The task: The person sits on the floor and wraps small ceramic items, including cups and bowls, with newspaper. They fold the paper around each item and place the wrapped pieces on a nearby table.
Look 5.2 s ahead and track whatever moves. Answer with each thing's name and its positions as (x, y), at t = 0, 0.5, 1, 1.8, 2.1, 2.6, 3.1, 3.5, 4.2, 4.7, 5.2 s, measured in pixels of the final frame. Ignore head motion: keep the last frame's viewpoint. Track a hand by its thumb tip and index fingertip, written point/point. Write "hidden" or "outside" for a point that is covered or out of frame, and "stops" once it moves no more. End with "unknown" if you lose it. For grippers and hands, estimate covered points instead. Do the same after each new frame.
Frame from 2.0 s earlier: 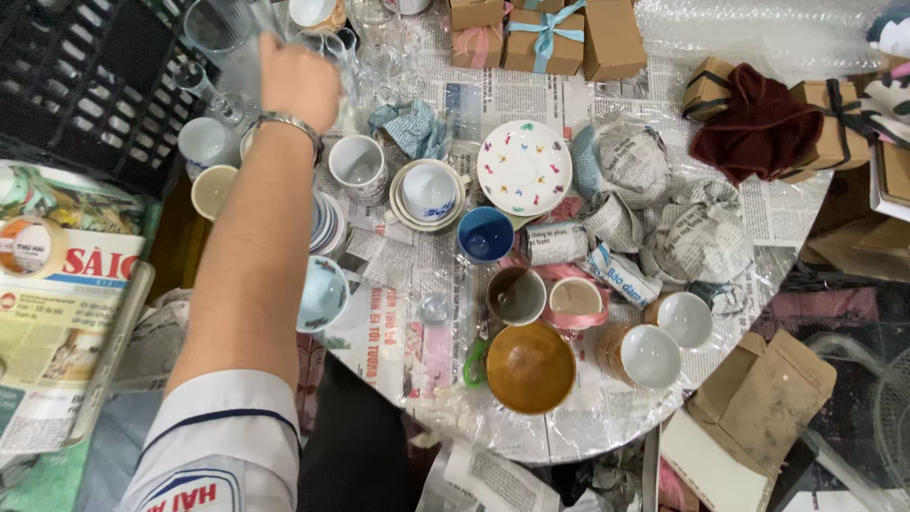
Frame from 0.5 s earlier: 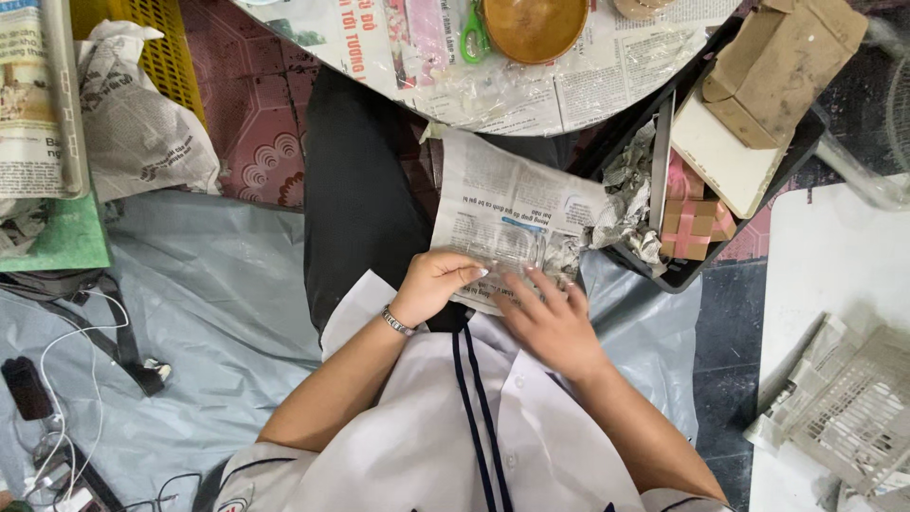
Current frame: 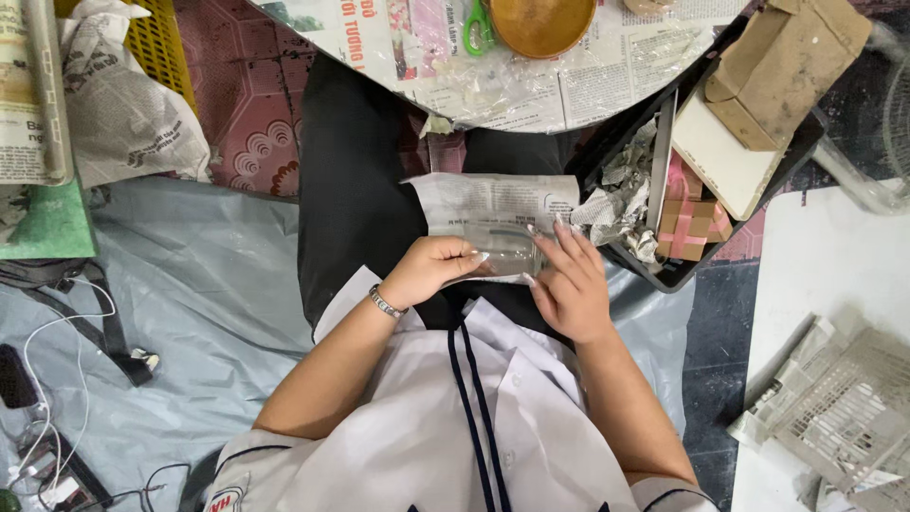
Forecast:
clear drinking glass: (500, 256) (496, 246) (500, 229) hidden hidden hidden hidden hidden hidden hidden (510, 290)
newspaper sheet: (500, 220) (494, 217) (497, 221) (509, 225) (515, 222) (490, 221) (509, 253) (510, 260) (502, 241) (489, 249) (529, 292)
left hand: (481, 260)/(486, 264) (473, 280)/(468, 235) (495, 273)/(496, 220) (489, 245)/(493, 215) (488, 226)/(495, 212) (476, 227)/(473, 199) (500, 309)/(495, 248) (498, 304)/(492, 244) (474, 282)/(446, 239) (487, 291)/(490, 241) (517, 320)/(494, 240)
right hand: (530, 276)/(542, 273) (524, 257)/(541, 232) (522, 249)/(516, 225) (560, 233)/(548, 202) (498, 300)/(495, 255) (499, 275)/(485, 216) (513, 300)/(506, 247) (515, 316)/(503, 249) (499, 282)/(519, 229) (490, 286)/(514, 236) (522, 266)/(514, 215)

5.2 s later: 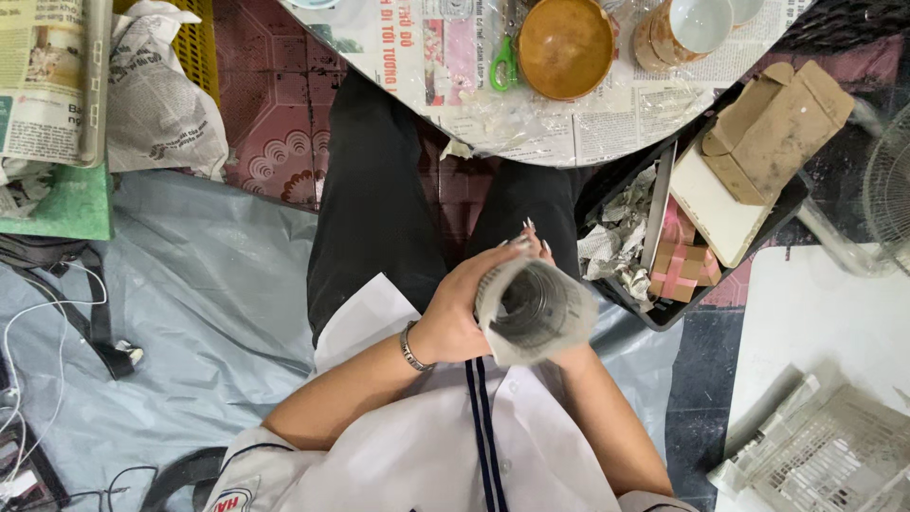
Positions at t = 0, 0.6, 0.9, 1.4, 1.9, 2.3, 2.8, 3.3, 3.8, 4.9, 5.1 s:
newspaper sheet: (532, 309) (518, 294) (523, 312) (536, 333) (524, 322) (515, 282) (510, 272) (513, 271) (513, 285) (522, 261) (531, 269)
left hand: (527, 332)/(514, 252) (531, 364)/(517, 265) (533, 376)/(528, 274) (531, 388)/(539, 294) (533, 366)/(527, 275) (525, 321)/(497, 237) (525, 295)/(494, 231) (518, 287)/(503, 233) (519, 301)/(522, 246) (537, 315)/(473, 242) (538, 347)/(466, 218)
right hand: (535, 281)/(529, 232) (550, 383)/(570, 351) (535, 371)/(553, 350) (602, 335)/(626, 251) (550, 329)/(533, 302) (504, 357)/(536, 292) (525, 298)/(531, 289) (492, 307)/(511, 303) (498, 334)/(499, 308) (588, 264)/(586, 240) (598, 252)/(569, 234)

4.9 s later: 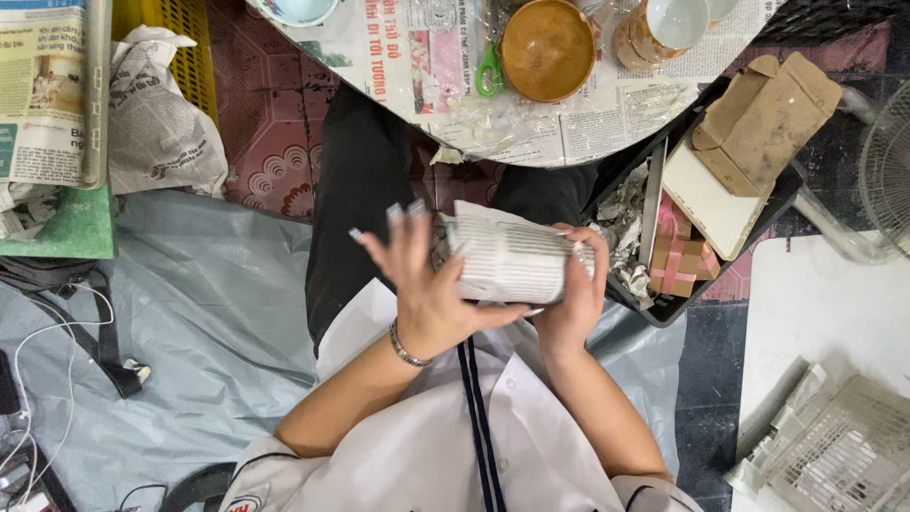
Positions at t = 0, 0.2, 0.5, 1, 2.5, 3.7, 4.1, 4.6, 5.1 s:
newspaper sheet: (509, 259) (519, 267) (529, 316) (496, 282) (499, 305) (514, 348) (512, 349) (495, 322) (492, 302)
left hand: (527, 311)/(459, 241) (528, 342)/(453, 220) (530, 332)/(521, 245) (517, 343)/(512, 264) (522, 346)/(503, 263) (504, 401)/(529, 338) (504, 402)/(534, 339) (511, 372)/(517, 286) (515, 329)/(493, 257)
right hand: (574, 260)/(571, 237) (584, 248)/(556, 232) (545, 257)/(517, 253) (563, 329)/(563, 300) (503, 354)/(495, 276) (515, 359)/(486, 311) (519, 348)/(512, 343) (521, 356)/(500, 330) (502, 329)/(500, 297)

